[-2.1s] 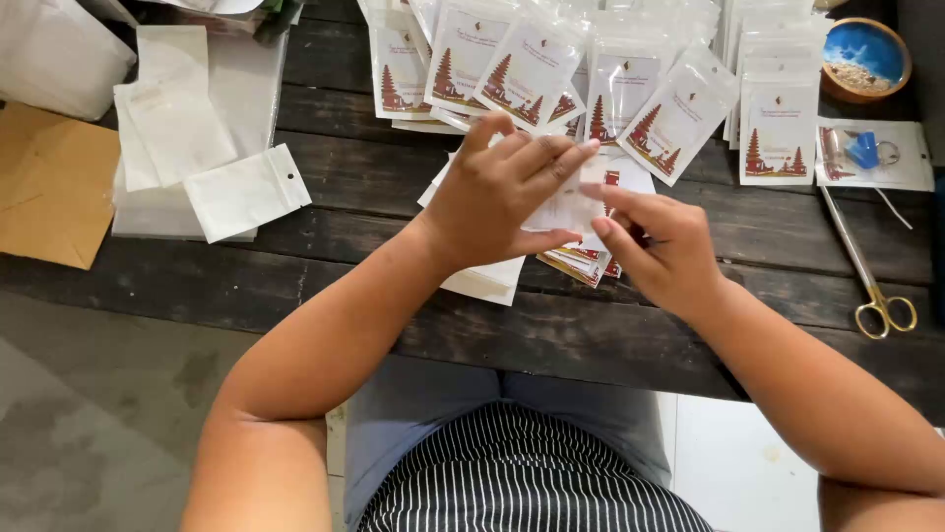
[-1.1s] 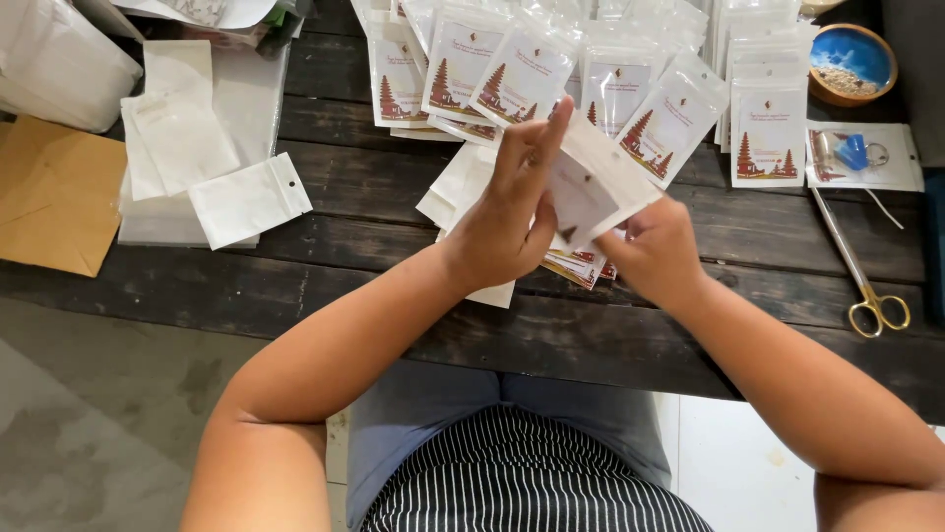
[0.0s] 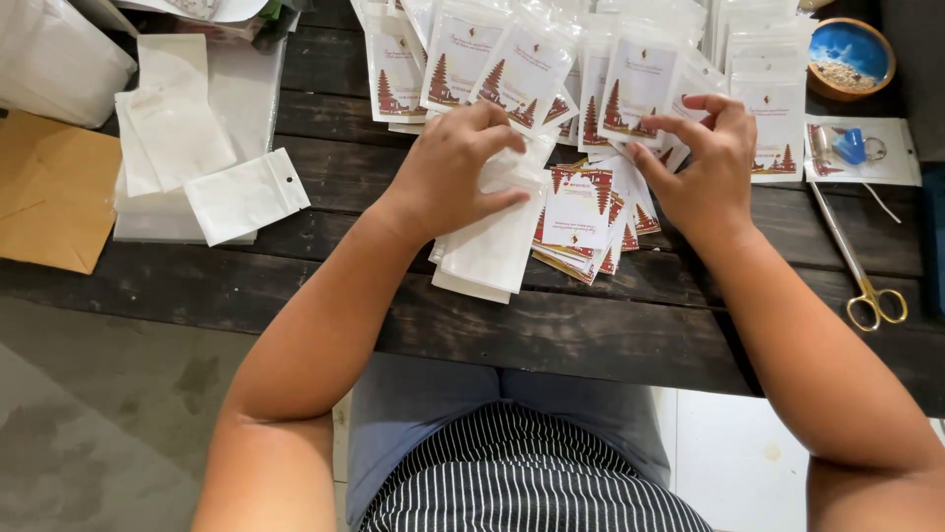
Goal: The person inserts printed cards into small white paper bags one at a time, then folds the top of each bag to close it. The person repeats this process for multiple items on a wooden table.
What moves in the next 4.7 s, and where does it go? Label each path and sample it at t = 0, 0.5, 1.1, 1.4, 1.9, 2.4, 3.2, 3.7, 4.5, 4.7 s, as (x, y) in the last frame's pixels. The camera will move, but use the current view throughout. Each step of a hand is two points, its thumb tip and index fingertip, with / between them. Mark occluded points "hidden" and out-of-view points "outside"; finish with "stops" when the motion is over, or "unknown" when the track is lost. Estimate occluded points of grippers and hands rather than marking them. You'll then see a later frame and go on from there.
white pouch with printed card inside: (642, 83) (656, 108) stops
small white pouch: (495, 229) (511, 237) (492, 235) (479, 240) (495, 236) (531, 168) (593, 125) (613, 171) (604, 186) (600, 153)
small white pouch: hidden hidden hidden hidden (488, 257) (515, 275) stops
left hand: (522, 193)/(521, 154) (516, 169)/(566, 159) (525, 218)/(532, 173) (507, 228)/(505, 179) (505, 194)/(522, 165) (536, 141)/(527, 80) (631, 180)/(590, 173) (618, 194)/(605, 189) (598, 190)/(576, 211) (625, 205)/(594, 191)
right hand: (636, 148)/(650, 121) (585, 190)/(584, 169) (565, 215)/(568, 194) (567, 211)/(569, 192) (571, 211)/(569, 193) (552, 266)/(557, 222) (639, 161)/(655, 164) (613, 196)/(636, 199) (635, 180)/(641, 203) (635, 173)/(656, 187)

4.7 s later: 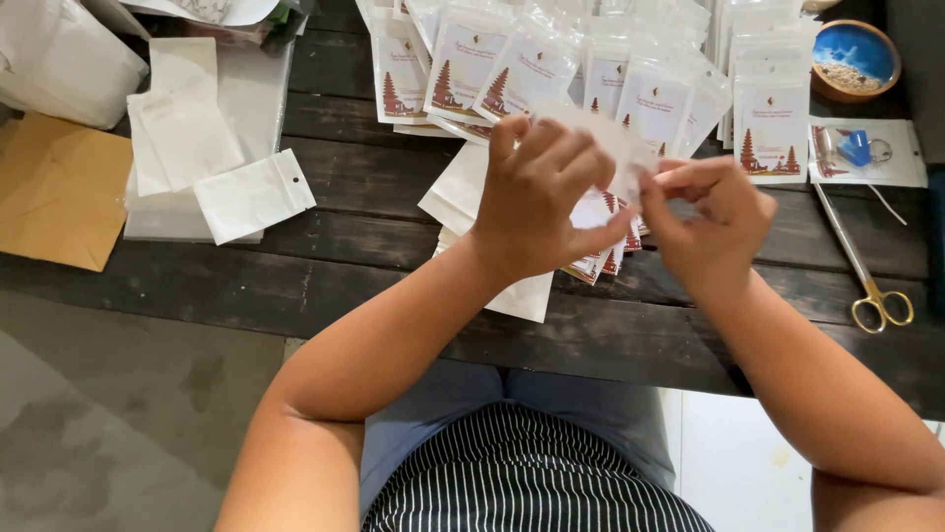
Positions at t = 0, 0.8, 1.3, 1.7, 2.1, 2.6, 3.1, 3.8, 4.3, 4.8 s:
small white pouch: (602, 152) (591, 202) (592, 193) (566, 148) (580, 186) (566, 176) (528, 141) (548, 158) (556, 175) (555, 156)
printed card with red temple design: (584, 218) (584, 218) (584, 218) (584, 218) (628, 196) (629, 152) (635, 133) (617, 159) (604, 175) (600, 154)
left hand: (628, 204)/(597, 191) (598, 238)/(628, 151) (625, 224)/(632, 153) (609, 181)/(588, 101) (611, 234)/(618, 149) (601, 218)/(596, 150) (571, 184)/(550, 105) (587, 206)/(576, 117) (587, 223)/(588, 135) (594, 210)/(582, 108)
right hand: (638, 173)/(659, 187) (597, 218)/(606, 178) (625, 200)/(610, 195) (585, 227)/(626, 205) (629, 194)/(639, 160) (600, 195)/(645, 118) (620, 177)/(647, 138) (624, 182)/(633, 147) (602, 202)/(611, 157) (639, 167)/(648, 147)

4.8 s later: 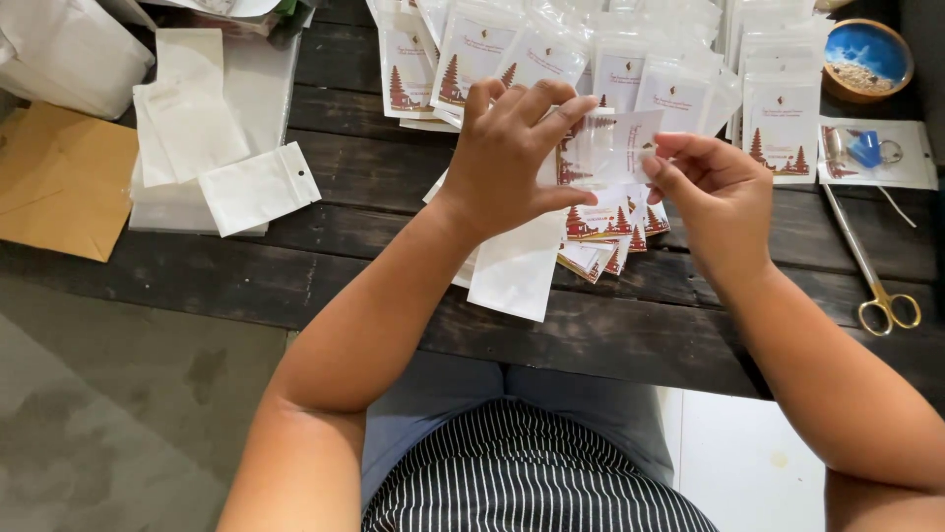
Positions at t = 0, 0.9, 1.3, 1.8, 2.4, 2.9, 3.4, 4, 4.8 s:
small white pouch: (564, 151) (598, 204) (606, 214) (613, 212) (669, 97) stops
printed card with red temple design: (610, 149) (602, 201) (603, 214) (608, 212) (653, 108) (657, 115) stops
small white pouch: (515, 262) (515, 262) (515, 262) (515, 262) (515, 262) (519, 253) (569, 216) (601, 143) (607, 124)
left hand: (600, 207)/(591, 103) (609, 254)/(645, 152) (605, 262)/(649, 172) (620, 268)/(658, 169) (583, 140)/(569, 99) (538, 207)/(539, 197) (599, 179)/(603, 131) (546, 134)/(560, 127) (604, 152)/(589, 138)
right hand: (647, 163)/(656, 144) (628, 194)/(652, 166) (631, 206)/(617, 175) (622, 206)/(632, 176) (722, 96)/(738, 91) (698, 113)/(697, 94) (609, 195)/(615, 195) (644, 160)/(649, 178) (615, 182)/(639, 196)

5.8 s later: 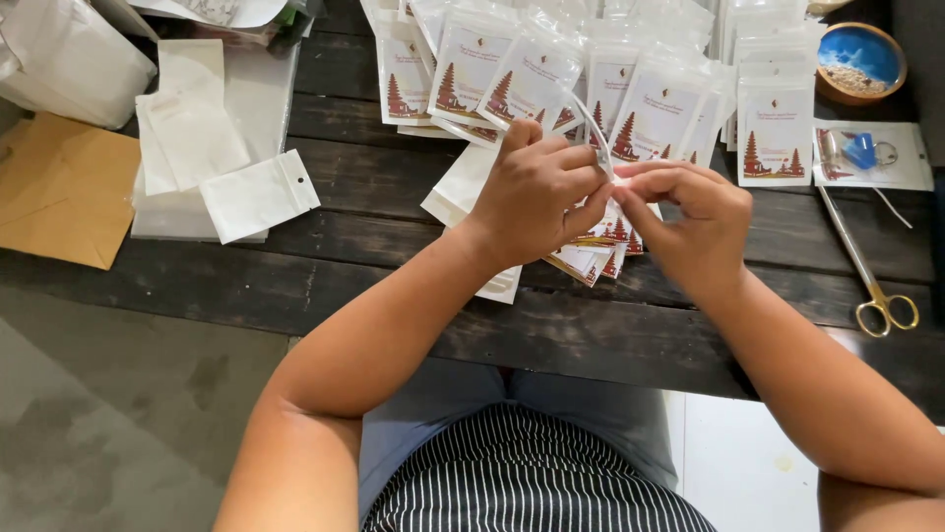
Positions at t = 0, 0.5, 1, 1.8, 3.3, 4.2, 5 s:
small white pouch: (594, 140) (596, 169) (603, 183) (595, 203) (576, 154) (576, 171) (565, 151)
printed card with red temple design: hidden hidden hidden hidden (655, 148) (636, 146) (650, 132)
left hand: (612, 186)/(586, 201) (603, 197)/(580, 214) (627, 247)/(637, 135) (616, 236)/(630, 161) (621, 190)/(591, 109) (613, 209)/(598, 150) (614, 192)/(582, 112)
right hand: (611, 185)/(623, 190) (641, 182)/(650, 197) (629, 191)/(660, 170) (612, 211)/(599, 192) (653, 162)/(685, 134) (619, 196)/(646, 166) (649, 176)/(682, 109)

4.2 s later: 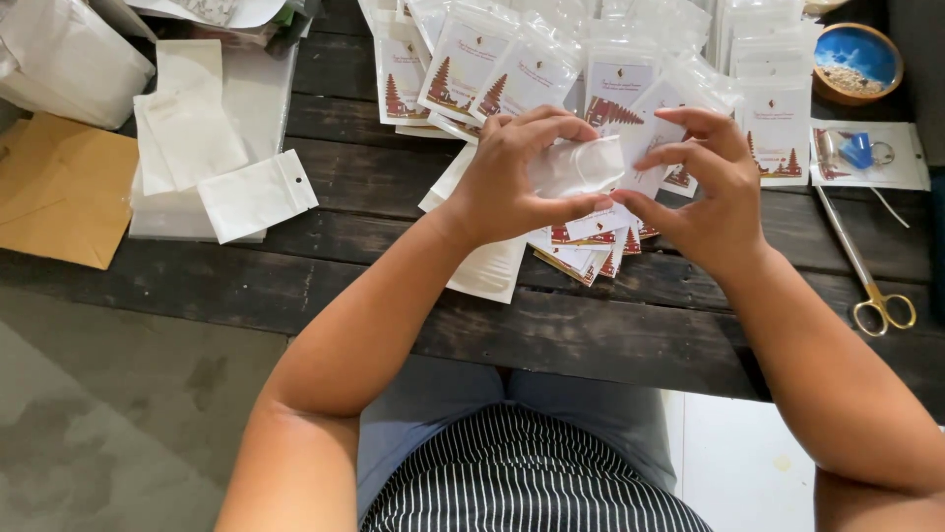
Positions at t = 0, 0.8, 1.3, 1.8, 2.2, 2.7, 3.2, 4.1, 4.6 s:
small white pouch: (570, 168) (558, 148) (558, 149) (562, 158) (563, 155) (567, 168) (567, 168) (578, 167) (578, 157)
printed card with red temple design: (632, 145) (646, 131) (639, 143) (636, 156) (643, 158) (625, 170) (626, 168) (616, 166) (608, 155)
left hand: (609, 207)/(594, 148) (610, 191)/(578, 111) (605, 189)/(578, 110) (608, 206)/(586, 120) (607, 197)/(581, 116) (604, 212)/(592, 131) (606, 209)/(591, 132) (609, 214)/(593, 127) (612, 205)/(590, 116)
right hand: (615, 195)/(642, 164) (645, 175)/(678, 108) (642, 170)/(663, 128) (619, 199)/(655, 124) (626, 184)/(657, 133) (615, 199)/(630, 142) (618, 196)/(626, 152) (646, 165)/(662, 155) (655, 157)/(658, 150)

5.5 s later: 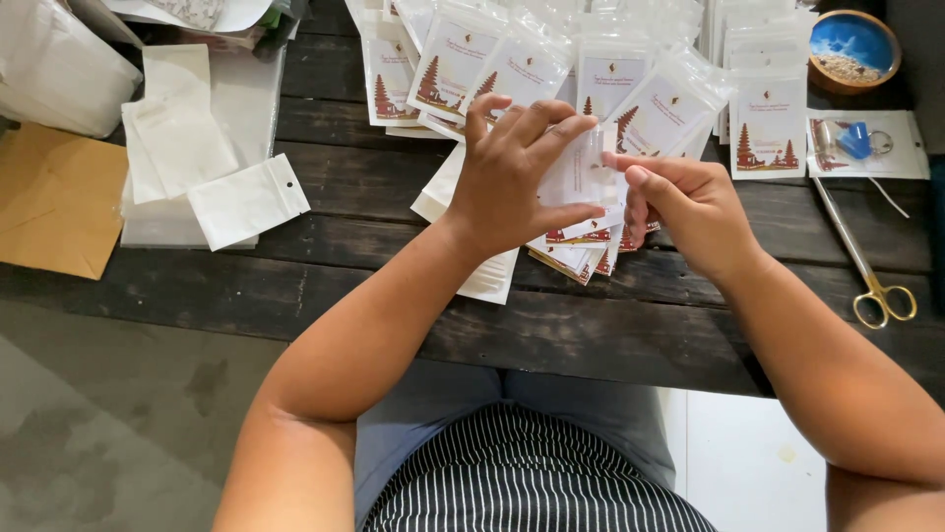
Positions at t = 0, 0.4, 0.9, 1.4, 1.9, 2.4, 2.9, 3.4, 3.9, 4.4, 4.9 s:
small white pouch: (565, 171) (569, 178) (576, 168) (580, 173) (634, 122) (637, 81) (662, 90) stops
printed card with red temple design: (571, 170) (565, 178) (563, 171) (568, 177) (611, 128) (625, 97) (657, 102) stops
small white pouch: hidden hidden hidden hidden (489, 228) (489, 228) (489, 228) (488, 207) (500, 186) (562, 150) (565, 173)
left hand: (611, 215)/(589, 124) (607, 213)/(603, 134) (611, 213)/(598, 112) (605, 216)/(610, 115) (542, 124)/(554, 105) (577, 142)/(566, 139) (527, 162)/(469, 138) (530, 179)/(475, 157) (526, 146)/(516, 159) (532, 112)/(538, 115) (550, 127)/(558, 125)
right hand: (631, 173)/(605, 159) (626, 172)/(598, 191) (598, 198)/(591, 156) (606, 198)/(602, 161) (676, 135)/(671, 109) (653, 149)/(704, 124) (679, 122)/(690, 94) (647, 141)/(676, 98) (647, 143)/(679, 98) (657, 132)/(677, 98) (634, 166)/(623, 162)

